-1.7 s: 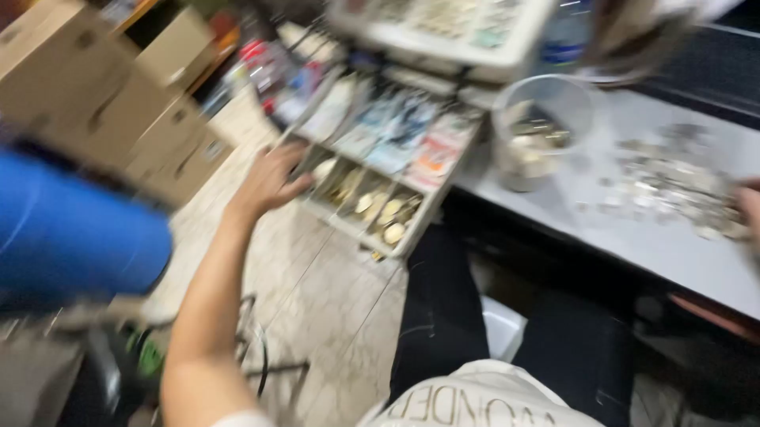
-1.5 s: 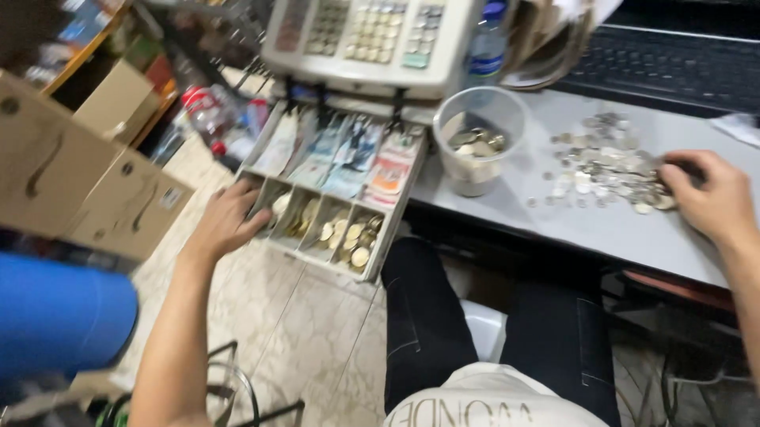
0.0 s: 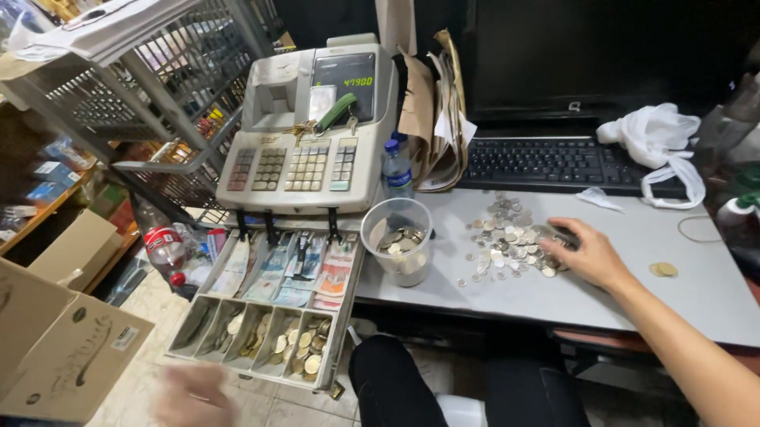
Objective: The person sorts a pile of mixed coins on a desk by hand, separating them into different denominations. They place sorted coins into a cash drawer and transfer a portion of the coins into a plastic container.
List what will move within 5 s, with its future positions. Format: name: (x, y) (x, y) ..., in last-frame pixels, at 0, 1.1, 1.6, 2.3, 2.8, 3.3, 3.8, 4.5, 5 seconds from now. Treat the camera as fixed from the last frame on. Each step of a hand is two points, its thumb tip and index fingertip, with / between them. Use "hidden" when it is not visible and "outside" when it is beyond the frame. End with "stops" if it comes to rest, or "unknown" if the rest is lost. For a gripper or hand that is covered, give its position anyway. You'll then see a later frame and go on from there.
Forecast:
left hand: (204, 386)/(217, 378) (502, 225)/(504, 220) (402, 371)/(393, 369) (209, 332)/(209, 343) (196, 358)/(200, 352) (205, 362)/(219, 351) (484, 268)/(494, 258) (533, 279)/(506, 242) (515, 253)/(513, 243)

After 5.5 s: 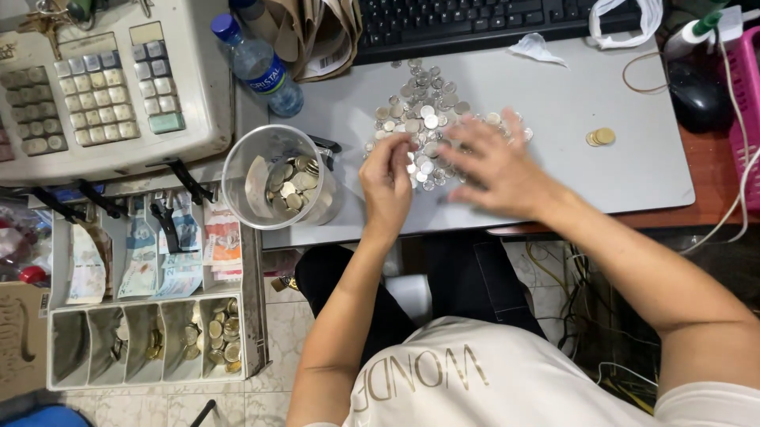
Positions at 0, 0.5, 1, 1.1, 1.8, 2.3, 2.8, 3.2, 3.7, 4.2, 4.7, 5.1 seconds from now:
pile of mixed coins: (427, 125) (440, 127) (446, 135) stops
handful of coins: hidden hidden (425, 273) (429, 273) (439, 271) (441, 273) (458, 271) (454, 268) (462, 271) (442, 271) stops
left hand: (403, 146)/(413, 137) (407, 196)/(423, 185) (429, 241)/(444, 255) (432, 240)/(445, 257) (450, 240)/(465, 254) (451, 239)/(468, 252) (462, 238)/(482, 251) (463, 239)/(483, 254) (469, 235)/(493, 252) (451, 239)/(470, 254) stops
right hand: (441, 195)/(431, 149) (456, 216)/(457, 159) (431, 267)/(429, 228) (439, 288)/(433, 245) (473, 242)/(485, 202) (453, 270)/(461, 209) (473, 268)/(479, 204) (484, 246)/(500, 183) (492, 257)/(496, 227) (466, 230)/(477, 173) (459, 238)/(464, 180) (476, 203)/(503, 146)

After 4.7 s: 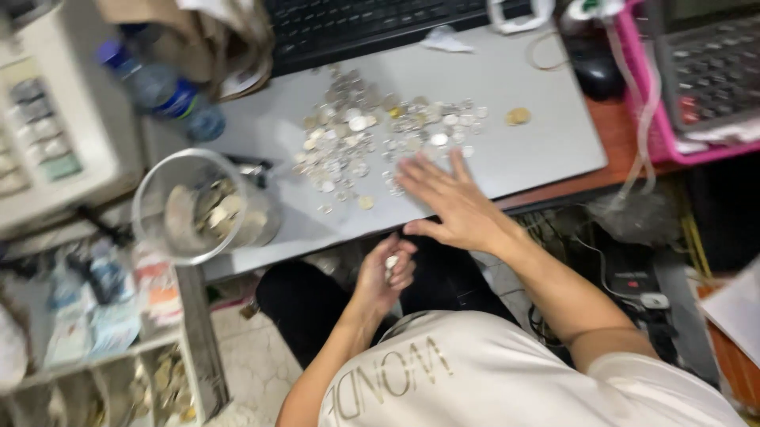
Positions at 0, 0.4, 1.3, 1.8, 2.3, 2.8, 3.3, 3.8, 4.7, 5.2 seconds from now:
handful of coins: (391, 264) (395, 264) (380, 270) (370, 273) (351, 277) (297, 301) (343, 282) (344, 279) hidden hidden
left hand: (395, 235)/(414, 248) (399, 235)/(416, 248) (381, 239)/(396, 247) (370, 243)/(384, 249) (341, 254)/(353, 255) (282, 284)/(288, 282) (331, 257)/(344, 260) (335, 251)/(352, 246) outside outside
right hand: (401, 232)/(397, 173) (412, 195)/(430, 135) (341, 224)/(327, 155) (350, 229)/(335, 165) (345, 249)/(323, 190) (345, 213)/(337, 155) (337, 219)/(334, 150) (321, 295)/(291, 245) (388, 168)/(385, 154) (381, 179)/(379, 167)

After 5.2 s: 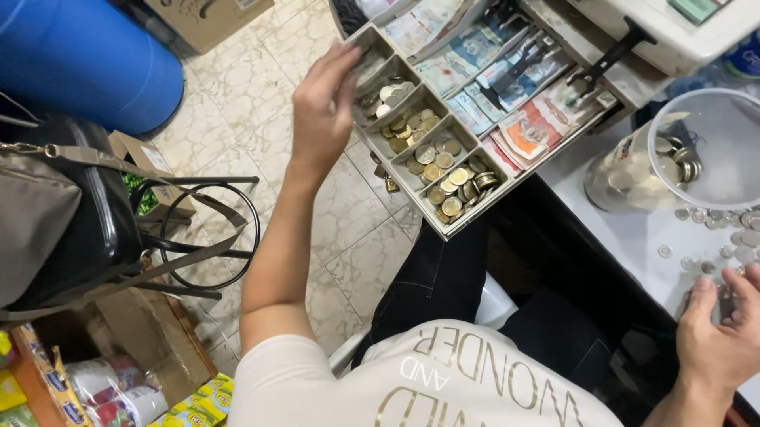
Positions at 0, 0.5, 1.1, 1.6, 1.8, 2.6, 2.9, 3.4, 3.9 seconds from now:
handful of small silver coins: hidden hidden hidden hidden hidden (594, 313) (589, 324) (611, 334) (619, 337)
left hand: (357, 80)/(362, 52) (422, 161)/(428, 165) (505, 232)/(520, 225) (613, 320)/(628, 311) (609, 314)/(613, 322) (619, 306)/(621, 328) (623, 312)/(624, 337) (643, 328)/(647, 355) (648, 333)/(647, 358)
right hand: (708, 280)/(727, 274) (711, 280)/(730, 274) outside (665, 323)/(713, 313) (661, 323)/(713, 313) (660, 325)/(722, 301) (629, 362)/(660, 332) (716, 373)/outside outside

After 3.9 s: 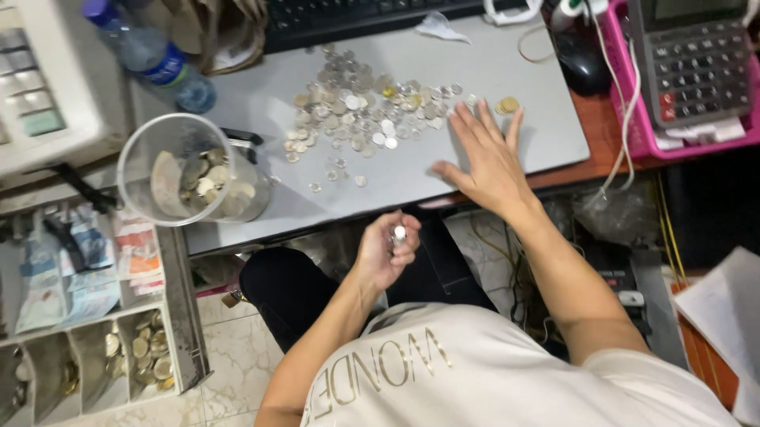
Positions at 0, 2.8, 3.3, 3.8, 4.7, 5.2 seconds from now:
cash register drawer: (85, 306) (78, 244) (98, 229) (91, 241) stops
clear plastic cup with banknotes: hidden (134, 290) (77, 375) (156, 362) (165, 367) (164, 369)
clear plastic cup with pink label: hidden hidden hidden (123, 317) (219, 250) (173, 252)
left hand: (402, 213)/(419, 225) (173, 286)/(173, 282) (141, 355)/(137, 366) (201, 348)/(195, 356) (207, 349)/(212, 347) (206, 352)/(211, 353)
right hand: (431, 167)/(449, 120) (167, 248)/(138, 236) (177, 251)/(142, 247) (200, 327)/(184, 329) (234, 254)/(233, 250) (188, 258)/(186, 254)

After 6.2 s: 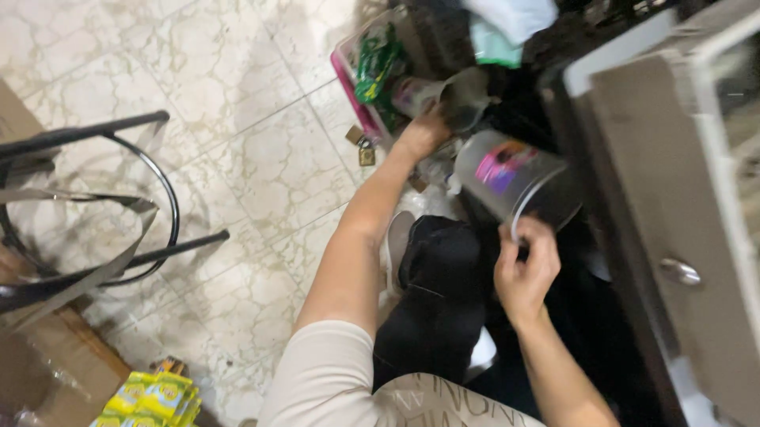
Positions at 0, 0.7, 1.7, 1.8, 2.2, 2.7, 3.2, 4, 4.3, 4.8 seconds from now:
clear plastic cup with banknotes: (451, 98) (571, 260) hidden hidden hidden hidden hidden hidden hidden hidden
clear plastic cup with pink label: (517, 180) outside outside outside outside outside outside outside outside outside
left hand: (445, 133)/(446, 130) (523, 408)/(542, 334) outside outside outside outside outside outside stops
right hand: (507, 226)/(513, 233) outside outside outside outside outside outside outside outside outside

